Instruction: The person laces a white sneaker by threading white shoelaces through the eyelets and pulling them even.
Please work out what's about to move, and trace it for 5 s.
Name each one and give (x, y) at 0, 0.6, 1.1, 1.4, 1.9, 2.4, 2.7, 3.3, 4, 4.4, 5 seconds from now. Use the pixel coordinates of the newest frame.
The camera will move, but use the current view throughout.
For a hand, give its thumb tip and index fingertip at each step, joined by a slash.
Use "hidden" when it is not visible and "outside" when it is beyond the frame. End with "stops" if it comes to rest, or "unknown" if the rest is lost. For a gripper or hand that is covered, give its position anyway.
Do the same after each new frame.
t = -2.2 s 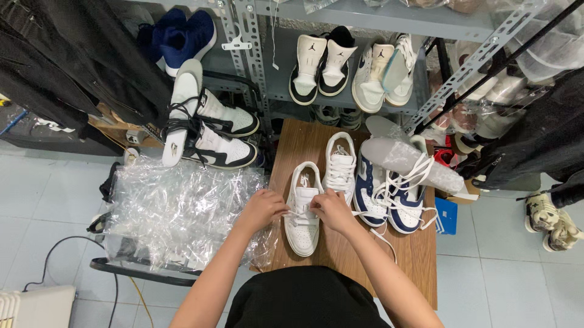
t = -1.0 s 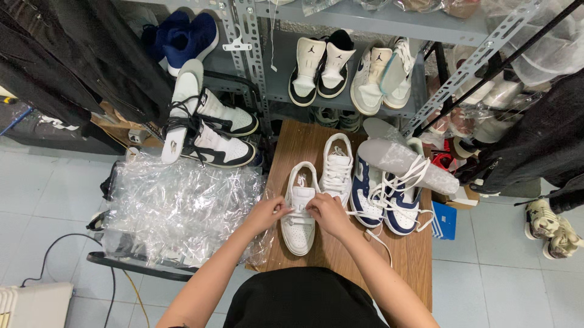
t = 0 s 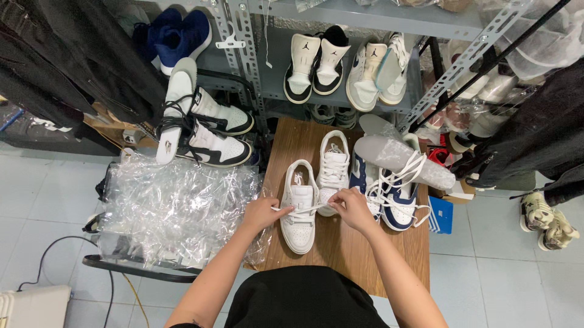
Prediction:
white shoelace: (306, 210) (307, 211) (321, 208) (323, 211) (304, 216) (303, 217) (304, 217) (305, 217) (305, 217) (307, 217) (311, 214)
left hand: (292, 211)/(271, 215) (295, 210)/(273, 209) (293, 210)/(275, 204) (293, 210)/(277, 203) (286, 221)/(285, 212) (291, 224)/(287, 214) (293, 217)/(290, 211) (293, 223)/(285, 211) (293, 220)/(288, 213) (290, 220)/(289, 217) (293, 208)/(284, 204)
right hand: (331, 205)/(331, 203) (339, 207)/(340, 205) (392, 192)/(392, 189) (405, 199)/(405, 195) (315, 229)/(320, 215) (296, 233)/(323, 210) (295, 233)/(321, 210) (295, 232)/(320, 210) (295, 233)/(320, 212) (310, 227)/(322, 219) (340, 210)/(341, 212)

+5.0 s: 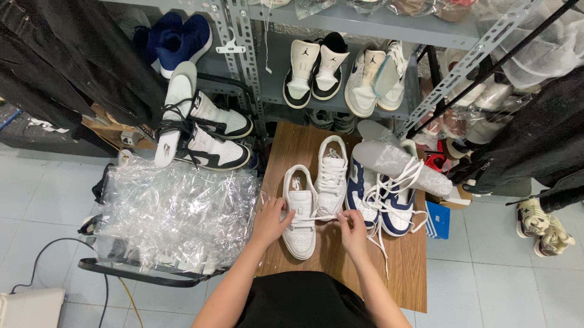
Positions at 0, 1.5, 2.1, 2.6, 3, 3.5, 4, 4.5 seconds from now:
white shoelace: (311, 219) (299, 218) (295, 218) (302, 221) (301, 226) (299, 222) (297, 215) (305, 215)
left hand: (294, 212)/(284, 209) (254, 200)/(258, 193) (244, 220)/(236, 191) (293, 214)/(285, 219) (291, 228)/(283, 226) (289, 213)/(287, 208) (229, 182)/(224, 174) (284, 209)/(287, 205)
right hand: (340, 215)/(341, 217) (333, 247)/(332, 252) (330, 231)/(330, 220) (322, 223)/(322, 226) (312, 240)/(314, 240) (311, 243)/(313, 244) (324, 226)/(324, 226) (347, 208)/(353, 219)

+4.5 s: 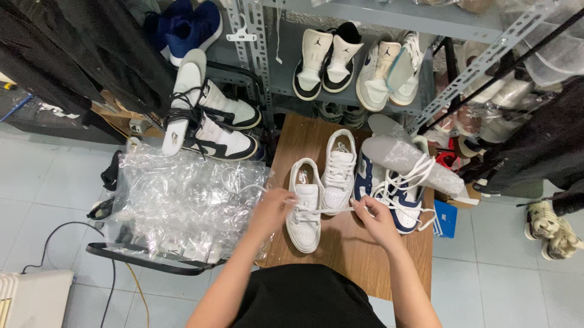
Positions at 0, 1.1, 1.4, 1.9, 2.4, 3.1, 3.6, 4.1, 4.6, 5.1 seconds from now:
white shoelace: (311, 210) (310, 216) (299, 214) (292, 218) (293, 219) (290, 220) (305, 222) (314, 223) (314, 223) (306, 218)
left hand: (290, 203)/(293, 200) (278, 212)/(276, 221) (263, 209)/(262, 217) (251, 227)/(251, 233) (254, 228)/(255, 232) (243, 231)/(237, 239) (298, 218)/(300, 210) (308, 213)/(309, 214) (311, 217)/(311, 214) (309, 209)/(308, 208)
right hand: (354, 204)/(360, 216) (350, 219)/(353, 222) (338, 222)/(335, 216) (331, 221)/(331, 216) (340, 221)/(346, 221) (329, 222)/(329, 219) (324, 218)/(326, 217) (319, 219)/(322, 216) (320, 216)/(324, 206) (321, 217)/(319, 208)

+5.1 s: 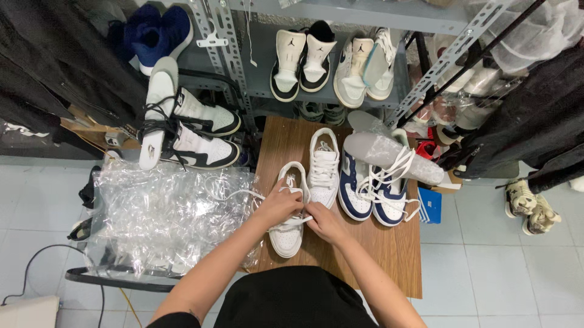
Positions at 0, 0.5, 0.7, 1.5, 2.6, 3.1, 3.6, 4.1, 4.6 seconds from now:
white low-top sneaker: (289, 210) (289, 209) (289, 209) (285, 210) (292, 197) (287, 200) stops
white shoelace: (294, 220) (284, 209) (277, 205) (259, 207) (307, 207) (301, 205) (275, 200) (269, 207) (257, 233)
left hand: (296, 211)/(296, 210) (250, 188)/(246, 187) (174, 169)/(174, 173) (71, 184)/(76, 186) (289, 225)/(275, 194) (262, 200)/(257, 200) (220, 190)/(217, 181) (215, 194)/(213, 185) (264, 210)/(266, 200)
right hand: (309, 218)/(306, 209) (311, 215)/(305, 206) (314, 213)/(305, 205) (291, 218)/(301, 206) (381, 208)/(374, 211) (373, 192)/(373, 186) (296, 210)/(292, 202) (302, 214)/(300, 222) (257, 238)/(252, 242)

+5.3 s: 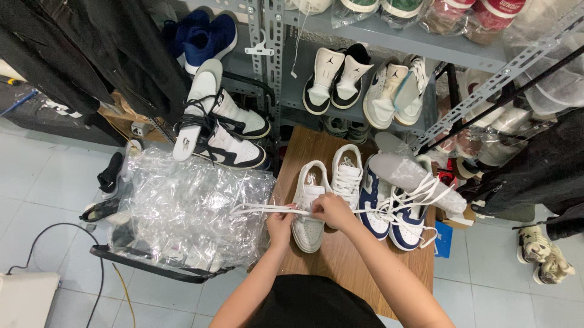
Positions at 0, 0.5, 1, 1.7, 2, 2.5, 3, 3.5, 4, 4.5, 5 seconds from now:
white shoelace: (283, 210) (281, 212) (280, 213) (282, 213) (286, 213) (339, 203) (343, 215) (311, 214) (314, 216) (310, 213) (307, 207)
left hand: (294, 209)/(295, 204) (295, 208)/(294, 205) (298, 210)/(298, 208) (304, 210)/(295, 207) (303, 210)/(294, 208) (303, 212)/(294, 203) (301, 213)/(297, 199) (304, 205)/(303, 201) (309, 203)/(307, 201) (293, 203)/(292, 198) (211, 187)/(217, 195)
right hand: (315, 216)/(317, 212) (312, 226)/(315, 221) (308, 214)/(307, 208) (311, 210)/(309, 209) (319, 206)/(319, 203) (490, 190)/(489, 193) (477, 208)/(502, 207) (320, 213)/(324, 209) (324, 225)/(332, 228) (325, 245)/(324, 254) (359, 222)/(360, 225)

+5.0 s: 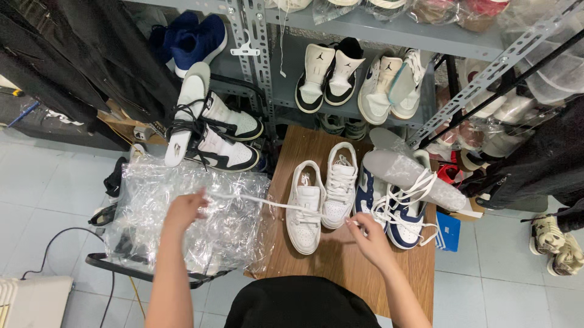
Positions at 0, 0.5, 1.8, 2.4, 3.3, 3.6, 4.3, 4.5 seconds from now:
white shoelace: (297, 209) (328, 224) (297, 217) (298, 216) (319, 218) (318, 218) (302, 206) (291, 201)
left hand: (201, 193)/(207, 200) (320, 210)/(322, 223) (278, 245)/(277, 252) (276, 235)/(272, 238) (315, 211)/(316, 207) (314, 207)/(313, 208) (282, 184)/(283, 184) (216, 166)/(210, 169)
right hand: (349, 223)/(352, 225) (384, 232)/(387, 249) (325, 208)/(325, 209) (325, 208)/(329, 205) (325, 203)/(329, 202) (327, 207)/(331, 202) (321, 207)/(321, 200) (323, 211)/(321, 203)

